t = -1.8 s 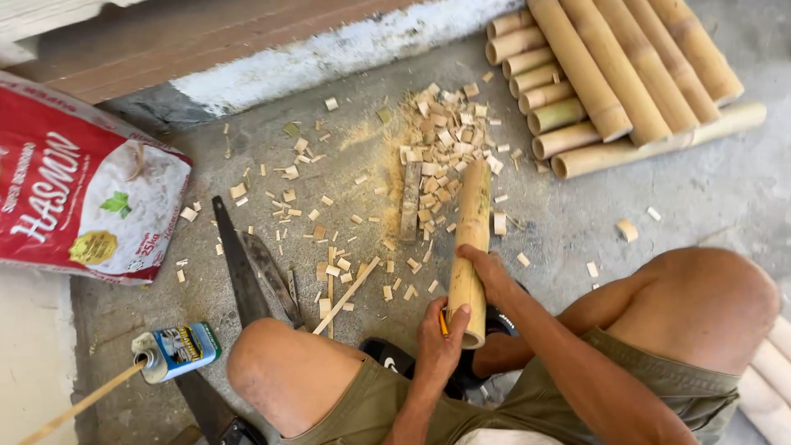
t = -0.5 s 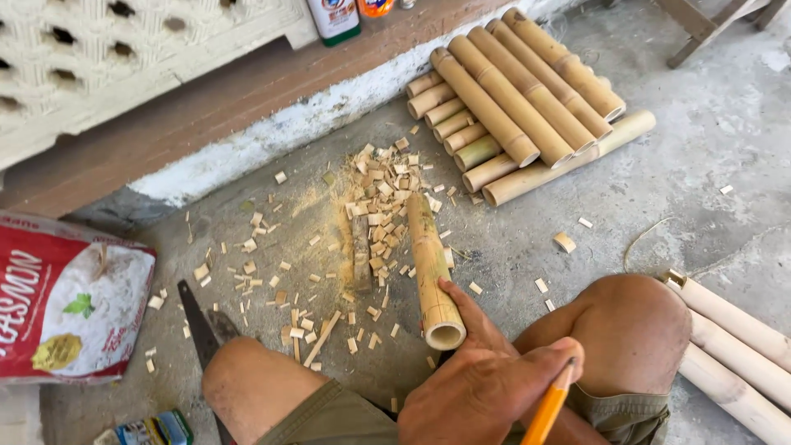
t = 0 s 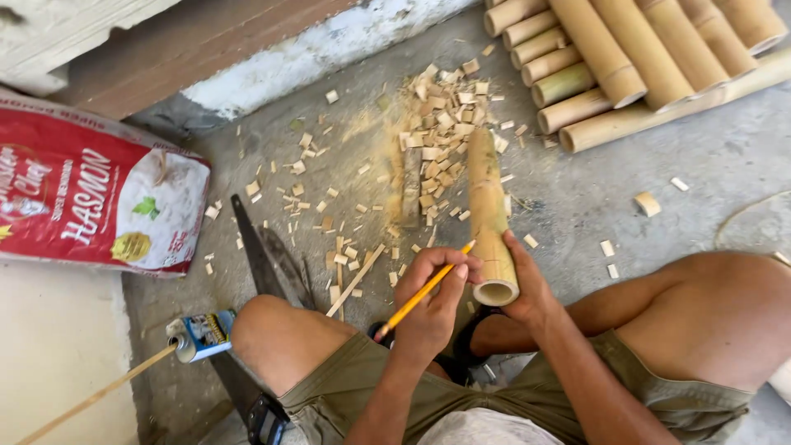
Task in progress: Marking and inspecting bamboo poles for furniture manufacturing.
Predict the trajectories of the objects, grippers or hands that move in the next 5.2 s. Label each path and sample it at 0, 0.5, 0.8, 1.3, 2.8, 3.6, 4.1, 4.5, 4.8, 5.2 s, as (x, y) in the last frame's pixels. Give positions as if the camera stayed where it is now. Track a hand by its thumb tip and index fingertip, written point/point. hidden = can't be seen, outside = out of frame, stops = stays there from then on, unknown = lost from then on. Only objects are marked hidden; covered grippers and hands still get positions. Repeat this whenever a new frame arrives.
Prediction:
yellow pencil: (426, 289) (442, 263) (450, 256) (448, 257) (438, 257) (433, 274) (460, 249) (462, 250) (457, 258) (459, 269)
left hand: (461, 268)/(463, 257) (485, 262)/(482, 261) (488, 261)/(487, 262) (488, 266)/(488, 269) (479, 263)/(479, 266) (474, 283)/(476, 286) (494, 263)/(494, 266) (497, 263)/(495, 268) (494, 274)/(494, 280) (493, 286)/(490, 290)

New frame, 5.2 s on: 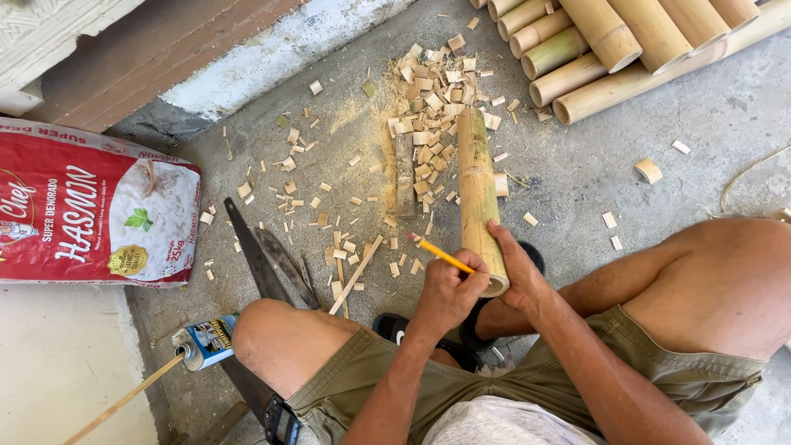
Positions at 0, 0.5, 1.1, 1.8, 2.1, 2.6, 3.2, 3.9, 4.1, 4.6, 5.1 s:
short hollow bamboo pole: (478, 200) (480, 201) (480, 193) (471, 188) (471, 186) (473, 186) (471, 167) stops
yellow pencil: (447, 257) (444, 235) (422, 293) (450, 297) (450, 295) (454, 293) (460, 288) stops
left hand: (482, 272)/(481, 276) (482, 248)/(483, 249) (468, 263)/(464, 259) (476, 249)/(465, 243) (476, 249)/(467, 244) (479, 247)/(471, 244) (479, 241)/(466, 235) (479, 241)/(468, 238) stops
right hand: (493, 225)/(471, 237) (495, 219)/(473, 231) (497, 209)/(473, 220) (493, 203)/(464, 216) (495, 202)/(466, 215) (496, 202)/(468, 215) (496, 158)/(463, 172) (499, 161)/(465, 175) stops

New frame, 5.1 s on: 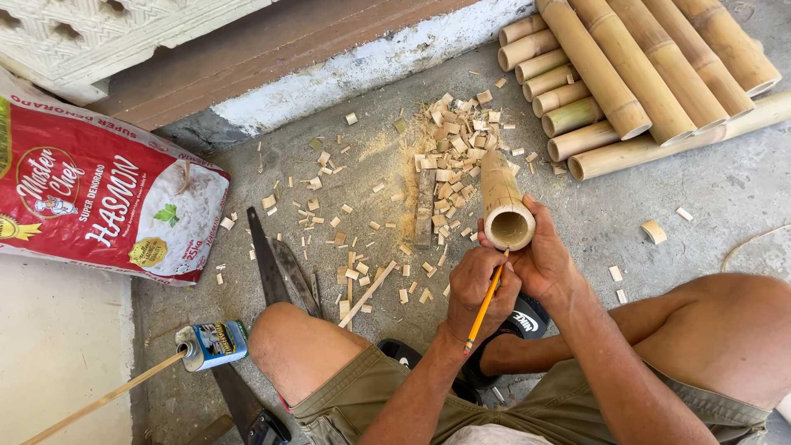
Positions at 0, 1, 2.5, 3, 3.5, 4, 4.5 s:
short hollow bamboo pole: (502, 199) (500, 198) (505, 235) stops
yellow pencil: (486, 303) (476, 300) (455, 277) (462, 263) (461, 257) (462, 263) (457, 263)
left hand: (508, 266)/(501, 262) (497, 246)/(494, 236) (492, 270)/(496, 264) (503, 268)/(503, 267) (502, 269)/(503, 273) (501, 275)/(502, 281) (500, 281)/(501, 287)
right hand: (530, 196)/(494, 205) (529, 195)/(495, 203) (513, 246)/(499, 256) stops

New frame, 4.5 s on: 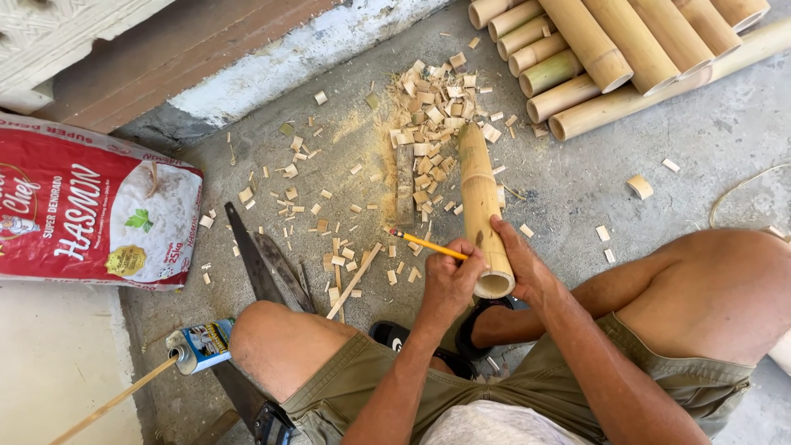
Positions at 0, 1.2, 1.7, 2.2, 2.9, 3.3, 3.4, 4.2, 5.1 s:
short hollow bamboo pole: (482, 209) (481, 211) (481, 210) (479, 214) (480, 213) (481, 213) (482, 211) (482, 220) (434, 203)
yellow pencil: (434, 246) (439, 246) (447, 247) (422, 258) (426, 253) (425, 251) (426, 253) (403, 275) (431, 257)
left hand: (478, 261)/(480, 266) (484, 259)/(485, 261) (486, 266)/(486, 271) (463, 256)/(466, 255) (465, 255)/(470, 256) (467, 252)/(472, 254) (467, 256)/(472, 258) (440, 270)/(440, 268) (465, 230)/(442, 191)
right hand: (496, 220)/(475, 235) (490, 222)/(473, 235) (491, 223)/(479, 231) (494, 223)/(477, 235) (497, 221)/(476, 234) (498, 221)/(476, 233) (499, 219)/(477, 232) (488, 213)/(475, 229) (476, 224)/(477, 210)

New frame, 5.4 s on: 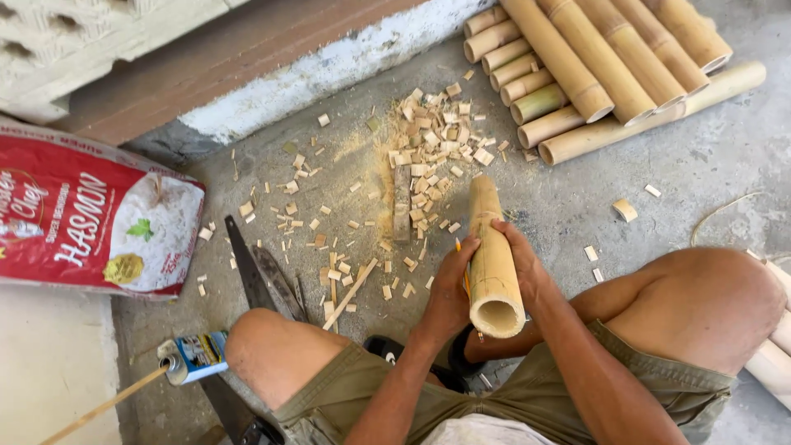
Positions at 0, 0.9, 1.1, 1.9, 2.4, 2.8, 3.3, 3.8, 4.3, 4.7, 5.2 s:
short hollow bamboo pole: (491, 256) (485, 230) stops
yellow pencil: (460, 251) (422, 269) (428, 267) (432, 260) (432, 260) (431, 259) (431, 261) (452, 246) (457, 245) stops
left hand: (498, 289)/(472, 239) (456, 256)/(466, 252) (472, 265)/(473, 260) (475, 267)/(478, 271) (475, 269)/(478, 272) (476, 270)/(478, 275) (476, 271)/(478, 275) (487, 265)/(489, 265) (494, 266)/(493, 268) stops
right hand: (494, 220)/(471, 234) (493, 231)/(472, 243) (497, 232)/(474, 243) (503, 236)/(480, 246) (503, 236)/(481, 245) (502, 236)/(479, 247) (502, 234)/(479, 243) (498, 235)/(474, 247) stops

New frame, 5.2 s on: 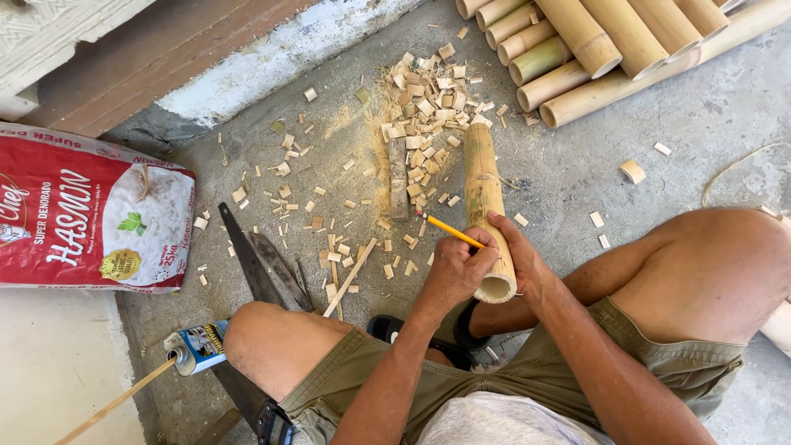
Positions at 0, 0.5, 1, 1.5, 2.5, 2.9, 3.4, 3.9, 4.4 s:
short hollow bamboo pole: (486, 210) (486, 203) (480, 199) (480, 199) (483, 188) (486, 174) (482, 175) stops
yellow pencil: (454, 231) (438, 308) (456, 310) (457, 307) (453, 303) (465, 299) stops
left hand: (490, 252)/(490, 254) (478, 268)/(472, 261) (484, 263)/(475, 255) (484, 257)/(476, 249) (483, 255)/(473, 248) (482, 248)/(472, 239) (486, 249)/(476, 240) (487, 247)/(476, 238) (487, 252)/(478, 244)
right hand: (493, 214)/(469, 229) (496, 207)/(476, 216) (496, 203)/(470, 212) (497, 203)/(469, 214) (503, 183)/(473, 193) (513, 157)/(472, 173) (509, 158)/(469, 174) stops

